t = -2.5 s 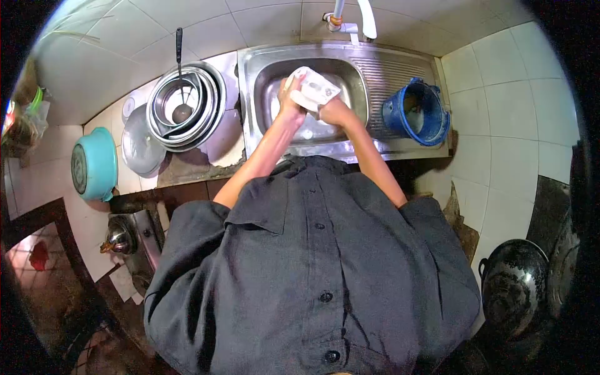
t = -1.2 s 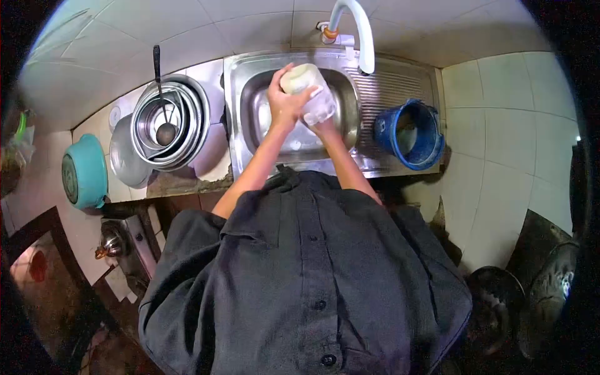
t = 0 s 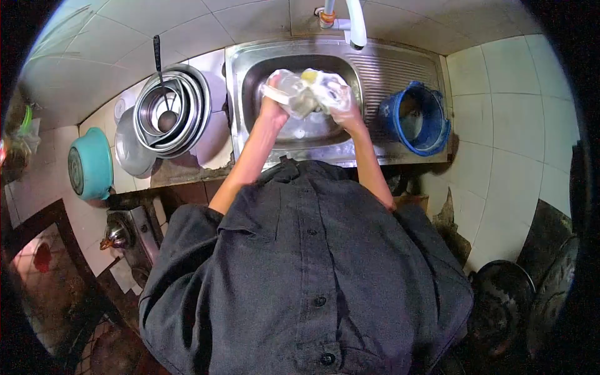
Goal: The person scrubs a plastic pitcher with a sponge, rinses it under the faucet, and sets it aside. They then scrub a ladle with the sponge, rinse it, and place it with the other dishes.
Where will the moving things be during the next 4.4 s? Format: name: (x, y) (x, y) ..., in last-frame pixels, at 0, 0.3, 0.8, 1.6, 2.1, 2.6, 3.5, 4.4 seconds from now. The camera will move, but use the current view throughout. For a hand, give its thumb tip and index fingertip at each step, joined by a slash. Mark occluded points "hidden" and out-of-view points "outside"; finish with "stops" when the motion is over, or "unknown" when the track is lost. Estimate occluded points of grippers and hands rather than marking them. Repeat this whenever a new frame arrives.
clear plastic pitcher: (293, 95) (283, 98) (275, 103) (280, 107) (275, 112) (287, 111) (299, 109) (299, 107)
yellow sponge: (321, 84) (345, 96) (368, 53) (339, 54) (313, 97) (314, 87) (399, 93) hidden
left hand: (276, 75)/(289, 75) (262, 80)/(279, 79) (256, 85)/(273, 85) (263, 89)/(276, 90) (256, 95)/(272, 96) (271, 93)/(285, 95) (282, 90)/(298, 95) (278, 92)/(297, 93)
right hand: (321, 95)/(321, 80) (345, 93)/(341, 86) (370, 43)/(361, 40) (345, 59)/(344, 55) (314, 81)/(306, 89) (320, 74)/(306, 79) (395, 90)/(394, 80) (313, 79)/(310, 73)

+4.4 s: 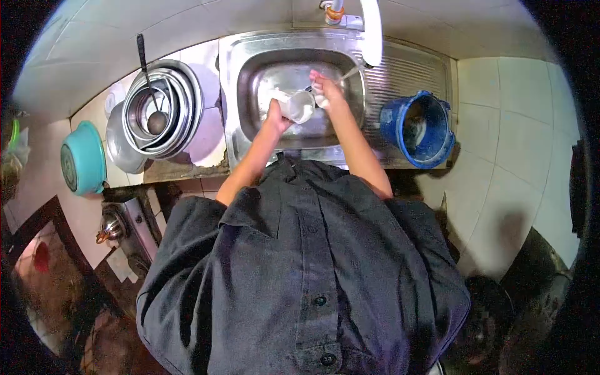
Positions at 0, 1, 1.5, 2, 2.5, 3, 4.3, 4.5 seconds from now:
clear plastic pitcher: (297, 106) (303, 107) (319, 92) stops
left hand: (276, 89)/(295, 91) (285, 88)/(304, 92) (305, 79)/(323, 83) (313, 80)/(326, 92) (294, 81)/(296, 73) (307, 80)/(304, 72) (309, 99)/(300, 85) (309, 98)/(300, 85)
right hand: (314, 77)/(311, 71) (326, 73)/(329, 72) (324, 89)/(325, 87) (308, 106)/(327, 77) (308, 97)/(316, 82) (316, 87)/(321, 80) (315, 105)/(328, 75) (315, 104)/(330, 76)

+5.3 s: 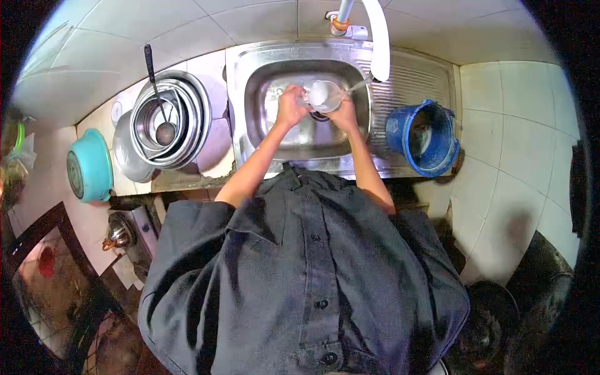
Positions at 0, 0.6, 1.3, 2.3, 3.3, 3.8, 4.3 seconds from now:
clear plastic pitcher: (323, 97) (335, 93) (333, 91) (338, 106) (333, 110) (335, 106) (338, 105)
left hand: (311, 107)/(305, 94) (322, 103)/(317, 90) (320, 96)/(317, 91) (321, 103)/(319, 100) (315, 108)/(315, 106) (320, 111)/(317, 107) (330, 116)/(324, 106)
right hand: (318, 109)/(330, 87) (334, 105)/(350, 82) (335, 107)/(351, 82) (339, 122)/(349, 104) (331, 124)/(343, 106) (328, 121)/(348, 97) (342, 117)/(343, 102)

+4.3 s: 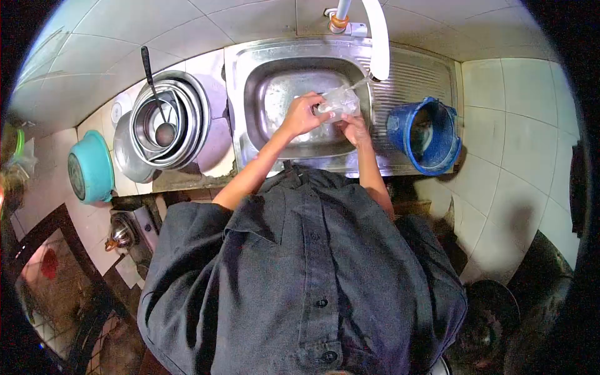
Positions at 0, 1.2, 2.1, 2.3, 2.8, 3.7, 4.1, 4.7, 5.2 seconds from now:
clear plastic pitcher: (338, 103) (332, 101) (328, 97) (330, 91) (328, 95) (332, 93) (325, 92) (323, 101) (325, 98)
left hand: (330, 115)/(323, 104) (327, 98)/(320, 90) (313, 103)/(315, 86) (314, 104)/(316, 85) (318, 100)/(312, 87) (334, 93)/(318, 86) (329, 88)/(314, 85) (325, 91)/(311, 94) (318, 92)/(323, 94)
right hand: (342, 115)/(343, 100) (347, 94)/(329, 95) (321, 95)/(340, 90) (319, 98)/(344, 88) (316, 108)/(345, 83) (335, 117)/(328, 110) (334, 106)/(331, 106) (320, 110)/(319, 108) (333, 98)/(345, 86)

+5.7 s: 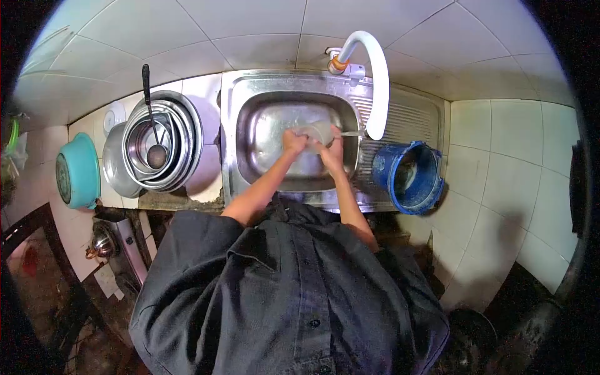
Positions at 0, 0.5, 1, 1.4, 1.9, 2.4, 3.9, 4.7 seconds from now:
clear plastic pitcher: (317, 135) (320, 136) (314, 137) (315, 137) (319, 132) (328, 129) (317, 135) (316, 134)
left hand: (305, 135)/(307, 132) (308, 130)/(302, 126) (304, 137)/(305, 127) (305, 137)/(305, 130) (315, 143)/(316, 141) (318, 133)/(317, 132) (305, 134)/(304, 140) (306, 126)/(303, 126)
right hand: (315, 140)/(329, 127) (314, 145)/(335, 129) (319, 144)/(326, 126) (322, 140)/(324, 130) (329, 141)/(333, 133) (327, 146)/(338, 140) (305, 150)/(325, 125) (313, 150)/(331, 124)

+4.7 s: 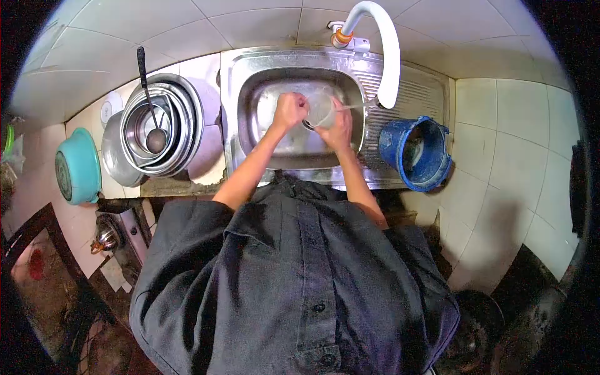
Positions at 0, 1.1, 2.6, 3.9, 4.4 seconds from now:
left hand: (310, 101)/(307, 102) (312, 97)/(315, 101) (314, 103)/(314, 106) (324, 101)/(323, 96) (324, 97)/(318, 98)
right hand: (318, 125)/(335, 98) (327, 128)/(345, 104) (325, 133)/(343, 107) (327, 113)/(333, 104) (337, 97)/(331, 104)

